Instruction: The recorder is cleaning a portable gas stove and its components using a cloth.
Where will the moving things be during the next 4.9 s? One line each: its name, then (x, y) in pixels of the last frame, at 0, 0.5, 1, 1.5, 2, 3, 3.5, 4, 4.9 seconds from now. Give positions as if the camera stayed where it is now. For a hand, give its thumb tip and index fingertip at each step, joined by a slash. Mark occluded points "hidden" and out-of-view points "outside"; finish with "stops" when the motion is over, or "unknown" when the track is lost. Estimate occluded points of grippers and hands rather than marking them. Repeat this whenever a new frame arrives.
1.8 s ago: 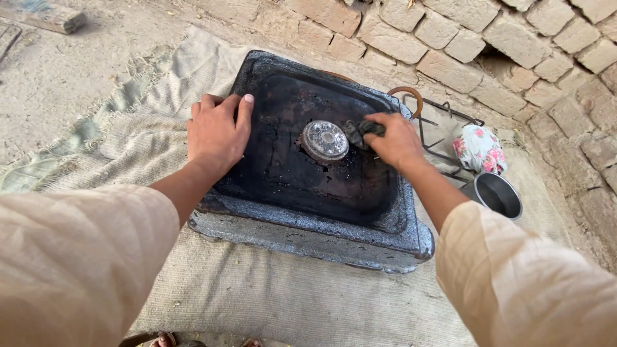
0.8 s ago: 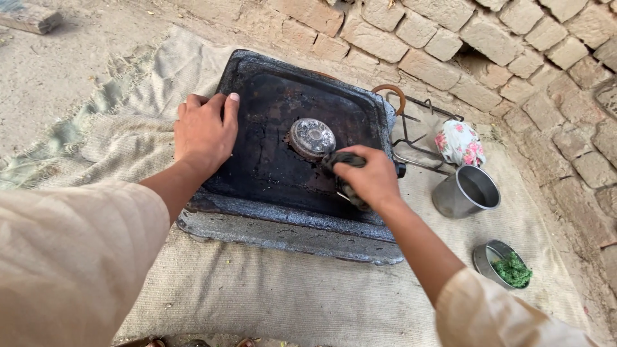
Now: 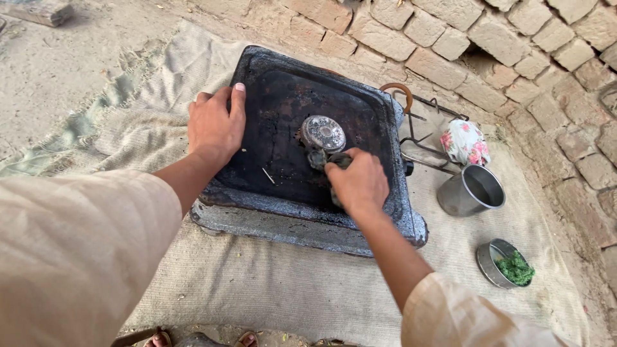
dark cleaning rag: (332, 166) (282, 147) (215, 161) (195, 173) (179, 188) (238, 158) (244, 83) (241, 90) (248, 75)
left hand: (240, 87)/(233, 93) (234, 96)/(230, 81) (234, 109)/(230, 86) (234, 109)/(230, 88) (235, 110)/(228, 96) (207, 87)/(213, 111) (196, 83)/(219, 116) (200, 81)/(217, 121) (225, 103)/(215, 110)
right hand: (330, 166)/(338, 159) (271, 144)/(275, 140) (220, 165)/(228, 143) (200, 181)/(206, 154) (174, 198)/(183, 170) (230, 171)/(239, 141) (234, 89)/(241, 74) (236, 97)/(238, 84) (248, 84)/(248, 69)

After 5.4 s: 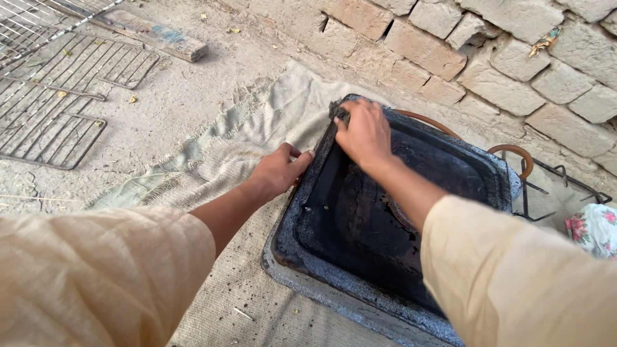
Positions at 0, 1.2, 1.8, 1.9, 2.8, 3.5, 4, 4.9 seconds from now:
dark cleaning rag: (340, 113) (328, 117) (321, 143) (311, 163) (485, 316) (488, 213) (486, 195) (482, 197)
left hand: (312, 153)/(296, 160) (311, 152)/(296, 162) (283, 136)/(294, 170) (288, 130)/(296, 171) (322, 150)/(289, 149) (332, 175)/(304, 146) stops
right hand: (338, 125)/(342, 109) (328, 125)/(331, 110) (310, 148)/(315, 136) (303, 168)/(306, 155) (475, 323)/(478, 304) (484, 226)/(490, 212) (486, 204)/(499, 194) (477, 211)/(492, 198)

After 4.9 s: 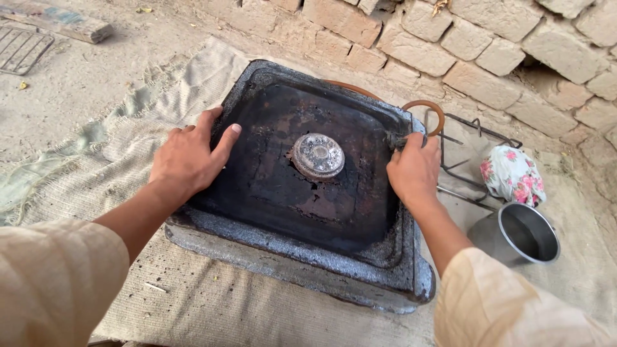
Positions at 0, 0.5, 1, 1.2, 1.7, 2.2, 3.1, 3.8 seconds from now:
dark cleaning rag: (399, 141) (400, 132) (398, 135) (397, 116) (385, 105) (359, 101) (304, 110) (388, 187)
left hand: (237, 128)/(214, 108) (237, 126)/(214, 101) (237, 125)/(214, 103) (236, 125)/(214, 104) (239, 122)/(214, 98) (240, 125)/(214, 100) (234, 118)/(215, 103) (231, 117)/(217, 103)
right hand: (396, 155)/(408, 141) (393, 148)/(404, 135) (399, 149)/(408, 134) (398, 125)/(403, 113) (379, 114)/(387, 108) (353, 111)/(359, 107) (311, 93)/(301, 84) (407, 174)/(407, 165)

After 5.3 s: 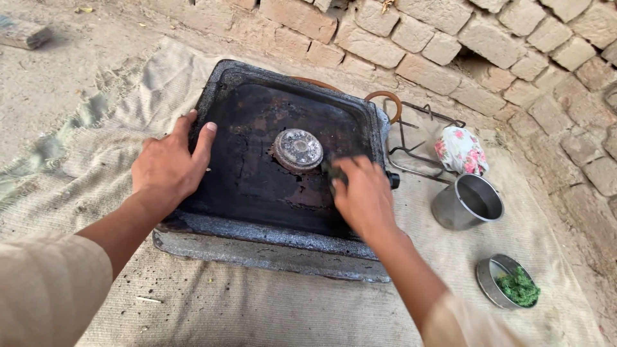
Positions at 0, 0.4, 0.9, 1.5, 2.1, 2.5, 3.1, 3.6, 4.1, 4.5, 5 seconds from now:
dark cleaning rag: (336, 174) (360, 139) (353, 169) (367, 145) (371, 146) (376, 180) (392, 165) (437, 202) (370, 193) (435, 171) (398, 206)
left hand: (211, 127)/(190, 113) (215, 130)/(192, 114) (214, 132)/(189, 113) (216, 129)/(190, 116) (219, 134)/(189, 117) (217, 134)/(187, 117) (217, 126)/(194, 111) (206, 131)/(187, 117) (201, 129)/(182, 116) stops
right hand: (336, 182)/(337, 166) (361, 143)/(359, 130) (354, 174)/(352, 157) (366, 149)/(370, 134) (369, 151)/(378, 134) (370, 182)/(386, 165) (393, 151)/(392, 149) (457, 177)/(428, 177) (360, 203)/(379, 177) (456, 165)/(426, 157) (422, 189)/(421, 186)

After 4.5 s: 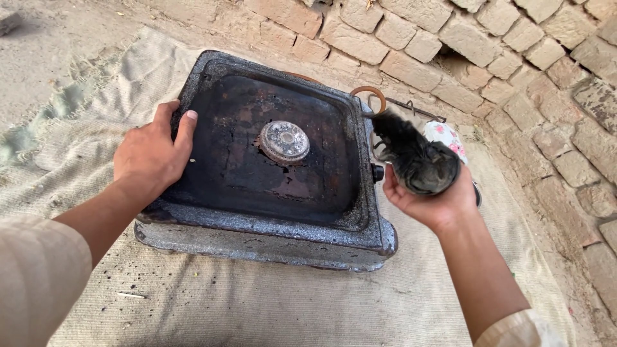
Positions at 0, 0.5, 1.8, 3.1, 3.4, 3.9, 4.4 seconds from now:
dark cleaning rag: (417, 157) (384, 192) (447, 137) (406, 163) (393, 188) (365, 192) (369, 186)
left hand: (191, 115)/(172, 103) (189, 115)/(172, 103) (386, 166)/(380, 160) (361, 137)/(364, 144) (356, 127)/(349, 113) (344, 139)/(354, 136) (356, 201)/(352, 179)
right hand: (437, 151)/(410, 144) (406, 175)/(405, 173) (539, 100)/(522, 95) (464, 129)/(462, 126) (440, 162)/(442, 145) (381, 176)/(375, 167) (365, 198)/(385, 176)

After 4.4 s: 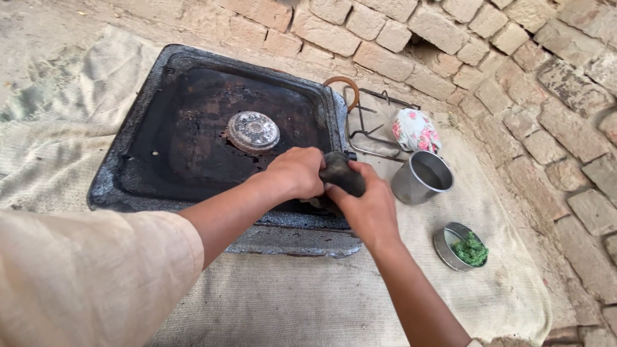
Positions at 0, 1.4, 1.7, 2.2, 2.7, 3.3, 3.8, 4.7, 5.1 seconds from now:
dark cleaning rag: (337, 175) (378, 186) (334, 185) (322, 162) (317, 135) (361, 167) (324, 155) (324, 115) (334, 140)
left hand: (326, 192)/(322, 170) (261, 135)/(262, 136) (247, 134)/(250, 129) (125, 106)/(86, 118) (141, 111)/(110, 128) (132, 109)/(112, 128) (134, 111)/(112, 129) (141, 114)/(113, 130) (143, 114)/(119, 133)
right hand: (333, 188)/(352, 165) (407, 188)/(406, 168) (335, 185)/(343, 168) (320, 169)/(334, 156) (316, 133)/(327, 116) (364, 156)/(368, 144) (317, 162)/(330, 146) (320, 116)/(338, 105) (327, 142)/(347, 132)

